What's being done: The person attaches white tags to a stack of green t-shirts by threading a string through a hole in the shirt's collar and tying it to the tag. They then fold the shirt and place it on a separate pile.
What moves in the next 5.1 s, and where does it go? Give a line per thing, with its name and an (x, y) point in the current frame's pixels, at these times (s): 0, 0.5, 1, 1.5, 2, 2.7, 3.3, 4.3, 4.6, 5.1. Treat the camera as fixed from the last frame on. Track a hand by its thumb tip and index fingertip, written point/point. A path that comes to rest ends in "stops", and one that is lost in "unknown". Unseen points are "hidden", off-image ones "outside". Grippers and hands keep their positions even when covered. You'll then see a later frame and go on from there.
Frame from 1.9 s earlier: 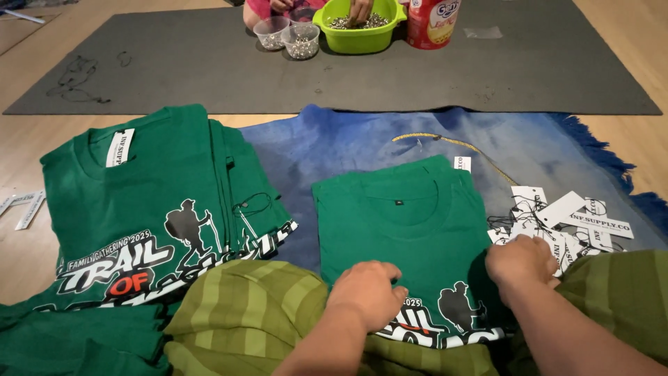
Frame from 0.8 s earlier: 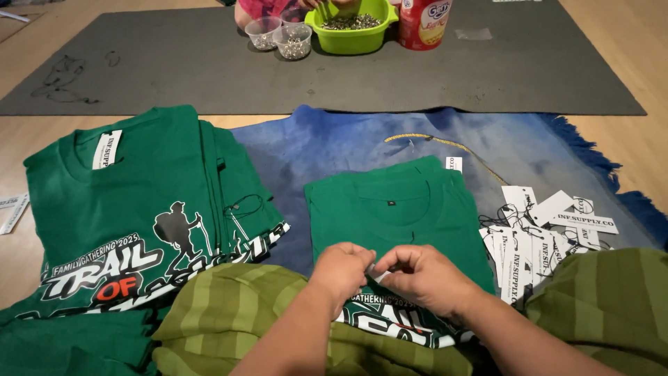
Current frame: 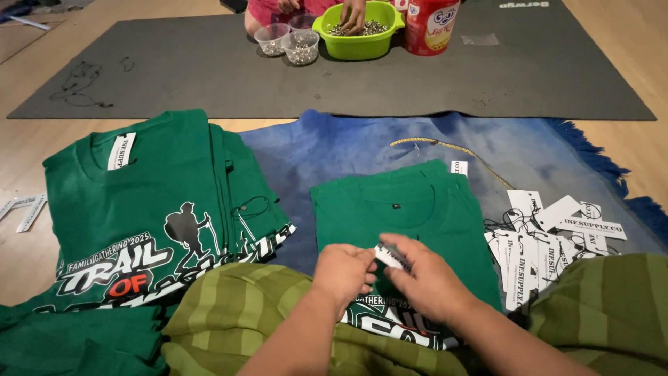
green printed t-shirt: (403, 251) (403, 251) (403, 251) (403, 251) (403, 251) (403, 251) (409, 236) stops
white hang tag with string: (388, 257) (433, 238) (462, 246) (473, 263) (476, 270) (492, 270) (487, 254) (488, 253) (488, 253) (450, 248)
left hand: (371, 253)/(377, 262) (375, 265)/(377, 274) (374, 268)/(378, 274) (376, 270)/(376, 284) (380, 267)/(376, 285) (393, 252)/(395, 257) (397, 202)/(398, 199) (395, 199)/(397, 201) (395, 199)/(397, 200) (391, 201)/(393, 197)
right hand: (396, 276)/(386, 238) (439, 244)/(436, 227) (456, 258)/(472, 228) (387, 284)/(368, 259) (391, 273)/(387, 275) (414, 235)/(415, 237) (414, 202)/(415, 201) (412, 202)/(414, 202) (411, 201)/(412, 202) (408, 202)/(406, 189)

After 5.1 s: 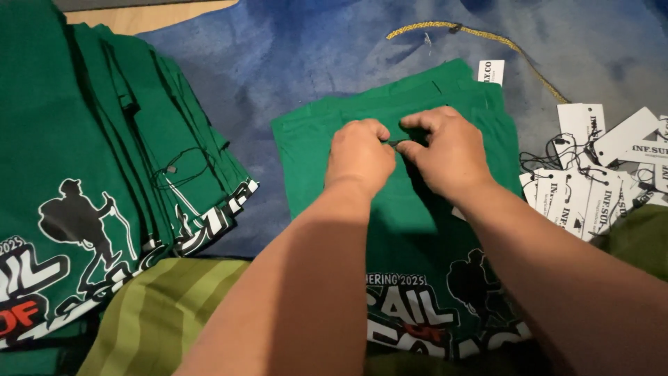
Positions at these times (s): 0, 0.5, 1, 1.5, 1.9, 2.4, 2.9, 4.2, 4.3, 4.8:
green printed t-shirt: (403, 222) (403, 224) (404, 225) (403, 226) (405, 225) (404, 225) (399, 230) (400, 250) stops
white hang tag with string: (459, 213) hidden hidden hidden hidden hidden hidden (411, 193) (414, 192) (405, 194)
left hand: (381, 149)/(384, 141) (382, 153)/(387, 144) (380, 147)/(386, 152) (382, 146)/(386, 155) (383, 142)/(387, 153) (380, 133)/(380, 140) (386, 156)/(386, 166) (377, 284)/(372, 282) (378, 284)/(373, 282) (372, 272)/(372, 276)
right hand: (405, 147)/(403, 127) (405, 149)/(406, 151) (403, 147)/(405, 156) (405, 144)/(407, 155) (407, 143)/(406, 152) (402, 141)/(405, 146) (404, 155)/(399, 145) (434, 230)/(449, 239) (422, 232)/(446, 231) (420, 226)/(417, 222)

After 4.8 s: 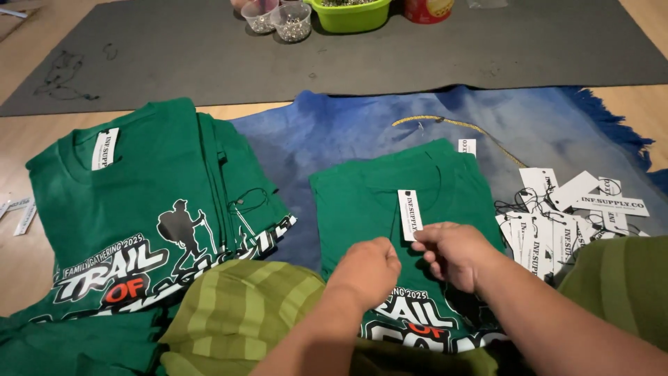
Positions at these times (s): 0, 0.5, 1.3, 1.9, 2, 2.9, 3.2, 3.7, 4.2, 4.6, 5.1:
green printed t-shirt: (407, 253) (407, 253) (407, 253) (413, 240) (414, 240) (410, 244) (411, 242) (400, 238) (405, 236) (406, 239) (399, 234)
white hang tag with string: (410, 215) (406, 214) (413, 209) (414, 196) (414, 192) (400, 192) (403, 189) (403, 189) (403, 189) (406, 188) (400, 182)
left hand: (388, 260)/(387, 266) (402, 263)/(403, 271) (390, 236)/(400, 221) (395, 228)/(398, 227) (400, 235)/(402, 238) (398, 240)/(406, 232) (392, 246)/(404, 229) (351, 189)/(355, 192) (339, 164)/(343, 169) (341, 200)/(340, 188) (336, 197)/(321, 201)
right hand: (422, 233)/(420, 233) (405, 240)/(412, 240) (430, 232)/(425, 235) (428, 216)/(427, 222) (423, 212)/(422, 217) (423, 218)/(422, 213) (424, 235)/(420, 220) (441, 194)/(423, 180) (440, 185)/(429, 149) (438, 194)/(435, 154) (450, 193)/(453, 175)

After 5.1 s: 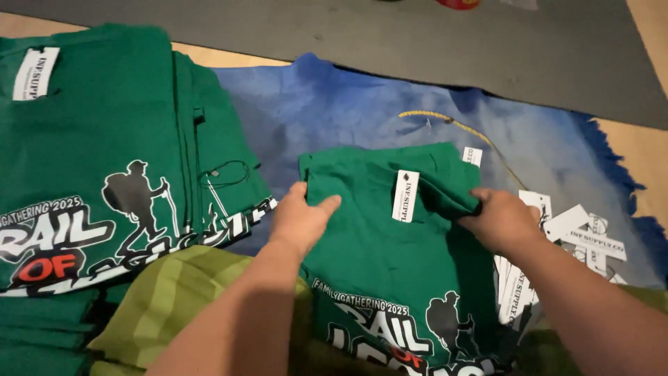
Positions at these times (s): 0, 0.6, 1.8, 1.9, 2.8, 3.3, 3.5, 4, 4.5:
green printed t-shirt: (397, 256) (394, 257) (25, 150) (31, 154) (9, 153) (59, 164) (72, 162) (76, 170) (76, 170)
white hang tag with string: (405, 195) (398, 195) (27, 43) (20, 52) (29, 56) (55, 63) stops
green printed t-shirt: hidden hidden (360, 245) (360, 245) (360, 245) (360, 245) (360, 245) (360, 245) (394, 247)
left hand: (335, 202)/(316, 202) (328, 240)/(319, 231) outside outside outside outside (29, 229)/(41, 184) (313, 278)/(305, 258) (352, 297)/(353, 298)
right hand: (462, 223)/(467, 202) (464, 259)/(467, 259) (54, 139)/(76, 83) (69, 148)/(90, 104) (60, 125)/(53, 102) (139, 231)/(169, 182) (208, 228)/(234, 207) (381, 344)/(353, 296) (402, 304)/(408, 302)

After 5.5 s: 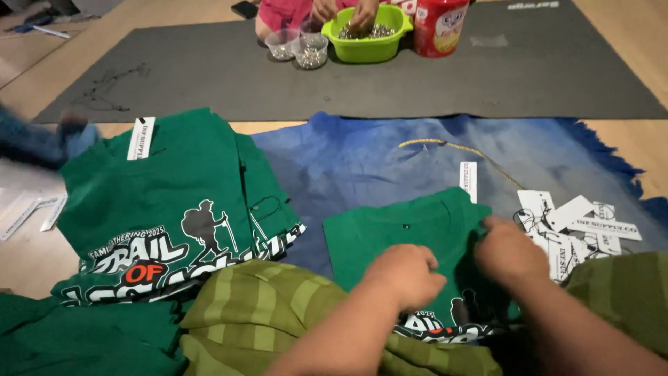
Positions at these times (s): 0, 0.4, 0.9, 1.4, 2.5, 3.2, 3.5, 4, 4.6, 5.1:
green printed t-shirt: (417, 266) (415, 270) (415, 270) (415, 270) (415, 270) (415, 270) (415, 270) (415, 270) (415, 270) (414, 235)
white hang tag with string: hidden hidden hidden (429, 310) (492, 240) (482, 256) (483, 258) (485, 255) (493, 244) (491, 238)
left hand: (434, 281)/(430, 271) (412, 302)/(410, 292) (407, 292)/(414, 271) (400, 291)/(405, 299) (388, 264)/(390, 283) (392, 266)/(396, 286) (396, 268)/(396, 292) (410, 293)/(404, 302) (409, 270)/(417, 273) (403, 226)/(403, 221)
right hand: (489, 246)/(484, 232) (516, 246)/(511, 237) (409, 292)/(410, 291) (405, 276)/(402, 277) (447, 272)/(432, 237) (400, 275)/(395, 279) (410, 272)/(406, 280) (415, 274)/(411, 276) (434, 247)/(435, 249) (426, 227)/(425, 224)

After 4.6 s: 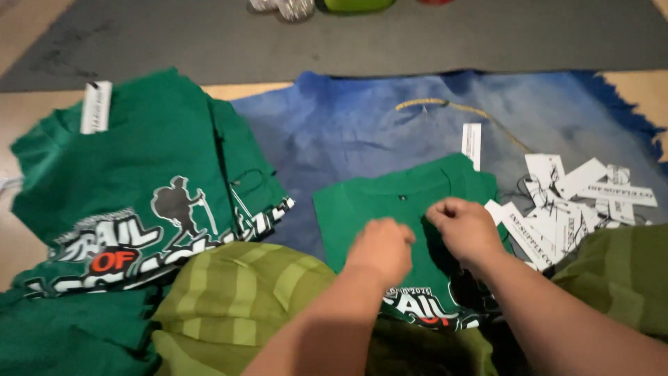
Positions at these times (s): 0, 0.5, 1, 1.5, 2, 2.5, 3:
green printed t-shirt: (415, 249) (404, 197) (400, 188) (404, 184) stops
left hand: (402, 244)/(411, 245) (396, 196)/(397, 191) (405, 193)/(402, 191) (404, 187)/(399, 195) (399, 186)/(400, 195) (395, 186)/(402, 194) (392, 187)/(401, 194)
right hand: (430, 218)/(430, 220) (421, 197)/(420, 193) (419, 194)/(418, 191) stops

